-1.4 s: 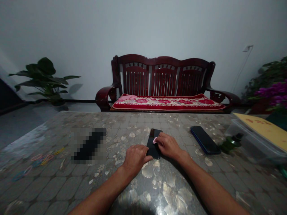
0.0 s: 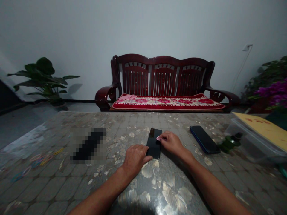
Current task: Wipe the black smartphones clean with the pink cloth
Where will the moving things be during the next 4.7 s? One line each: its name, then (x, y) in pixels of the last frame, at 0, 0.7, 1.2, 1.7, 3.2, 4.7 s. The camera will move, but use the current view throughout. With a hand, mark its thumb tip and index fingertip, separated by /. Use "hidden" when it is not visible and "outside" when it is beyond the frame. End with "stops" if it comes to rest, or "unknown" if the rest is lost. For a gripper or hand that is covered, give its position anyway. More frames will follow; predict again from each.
small pink cloth: (159, 138) (156, 136) (152, 135) (154, 135) (159, 140) (160, 142)
left hand: (150, 158)/(147, 152) (151, 160)/(149, 156) (154, 162)/(152, 163) (153, 156)/(155, 154) (149, 152)/(147, 139) (149, 153)/(147, 140)
right hand: (160, 140)/(157, 140) (157, 137)/(154, 137) (152, 138)/(151, 138) (156, 136)/(153, 137) (164, 142)/(159, 143) (165, 144)/(159, 144)

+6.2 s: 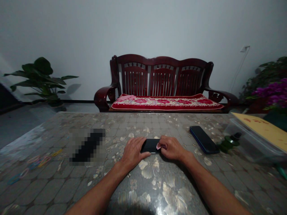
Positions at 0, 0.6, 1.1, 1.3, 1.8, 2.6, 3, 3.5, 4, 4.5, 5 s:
black smartphone: (151, 146) (151, 146) (151, 146) (151, 146) (151, 146) (151, 146) (150, 149) (150, 153) (150, 149) (152, 152) (156, 156)
small pink cloth: (158, 146) (157, 145) (157, 144) (160, 141) (157, 142) (161, 138) (159, 139) (155, 142) (164, 135) (158, 136) (157, 138)
left hand: (149, 154)/(147, 140) (149, 153)/(147, 140) (149, 154)/(147, 140) (149, 153)/(147, 140) (149, 152)/(147, 140) (149, 154)/(148, 141) (151, 156)/(147, 141) (145, 162)/(148, 145) (148, 162)/(144, 145) (154, 170)/(150, 146) (150, 177)/(155, 156)
right hand: (164, 148)/(158, 149) (163, 148)/(157, 148) (162, 147)/(157, 146) (164, 143)/(160, 143) (163, 144)/(158, 144) (165, 140)/(160, 140) (163, 141)/(159, 141) (160, 145)/(155, 145) (167, 137)/(162, 136) (161, 138)/(156, 137) (162, 140)/(156, 140)

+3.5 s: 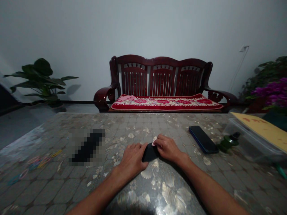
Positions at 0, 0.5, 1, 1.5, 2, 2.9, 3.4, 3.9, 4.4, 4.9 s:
black smartphone: (149, 153) (149, 149) (151, 152) (156, 156) stops
small pink cloth: (154, 142) (163, 135) (158, 136) (157, 138) (156, 137) (153, 136) (151, 139) (151, 139) (153, 139) (156, 137)
left hand: (145, 162)/(147, 145) (147, 163)/(143, 146) (154, 170)/(150, 146) (150, 177)/(154, 157) (150, 173)/(155, 158) (151, 172)/(155, 161) stops
right hand: (159, 145)/(154, 145) (166, 137)/(162, 136) (160, 138)/(156, 137) (161, 140)/(156, 140) (160, 140)/(155, 140) (157, 138)/(152, 139) (156, 140)/(151, 141) (156, 141)/(151, 143) (157, 141)/(152, 143) (160, 141)/(155, 141)

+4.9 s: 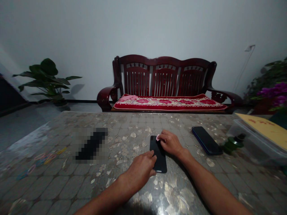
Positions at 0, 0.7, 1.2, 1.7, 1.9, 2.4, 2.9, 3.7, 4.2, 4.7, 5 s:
black smartphone: (158, 154) (158, 154) (158, 152) (156, 145) (155, 145) (157, 145) (155, 146) (151, 144) (150, 145) (150, 145) (152, 143)
small pink cloth: (158, 137) (158, 142) (158, 138) (156, 138) (157, 144) (165, 133) (167, 133) (169, 134) stops
left hand: (154, 172)/(157, 162) (153, 173)/(157, 162) (154, 169)/(157, 158) (153, 160)/(156, 152) (155, 162)/(156, 153) (143, 142)/(155, 135) (147, 135)/(160, 133) (140, 149)/(141, 138) (141, 156)/(141, 140) (140, 154)/(141, 138) (142, 152)/(142, 137)
right hand: (163, 141)/(157, 141) (163, 144)/(157, 145) (161, 140)/(156, 140) (161, 140)/(156, 142) (159, 144)/(156, 147) (166, 134)/(165, 134) (167, 132)/(166, 132) (169, 132)/(167, 130) unknown

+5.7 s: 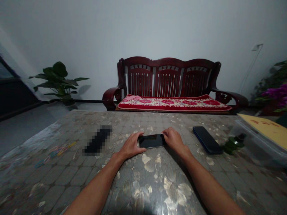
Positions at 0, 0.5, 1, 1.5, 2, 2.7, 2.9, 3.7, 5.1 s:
small pink cloth: (164, 133) (153, 137) (148, 137) (161, 136) (165, 141) (160, 142) (162, 138) (149, 137) (169, 129)
left hand: (144, 149)/(144, 134) (144, 150)/(145, 134) (145, 150)/(145, 133) (145, 149)/(145, 134) (145, 149)/(145, 134) (145, 149)/(146, 136) (145, 148)/(148, 138) (147, 142)/(149, 139) (145, 140)/(147, 137)
right hand: (166, 134)/(162, 134) (157, 137)/(154, 138) (151, 138)/(148, 139) (166, 137)/(161, 138) (168, 143)/(163, 144) (165, 142)/(159, 143) (165, 140)/(161, 140) (153, 141)/(149, 140) (168, 131)/(168, 133)

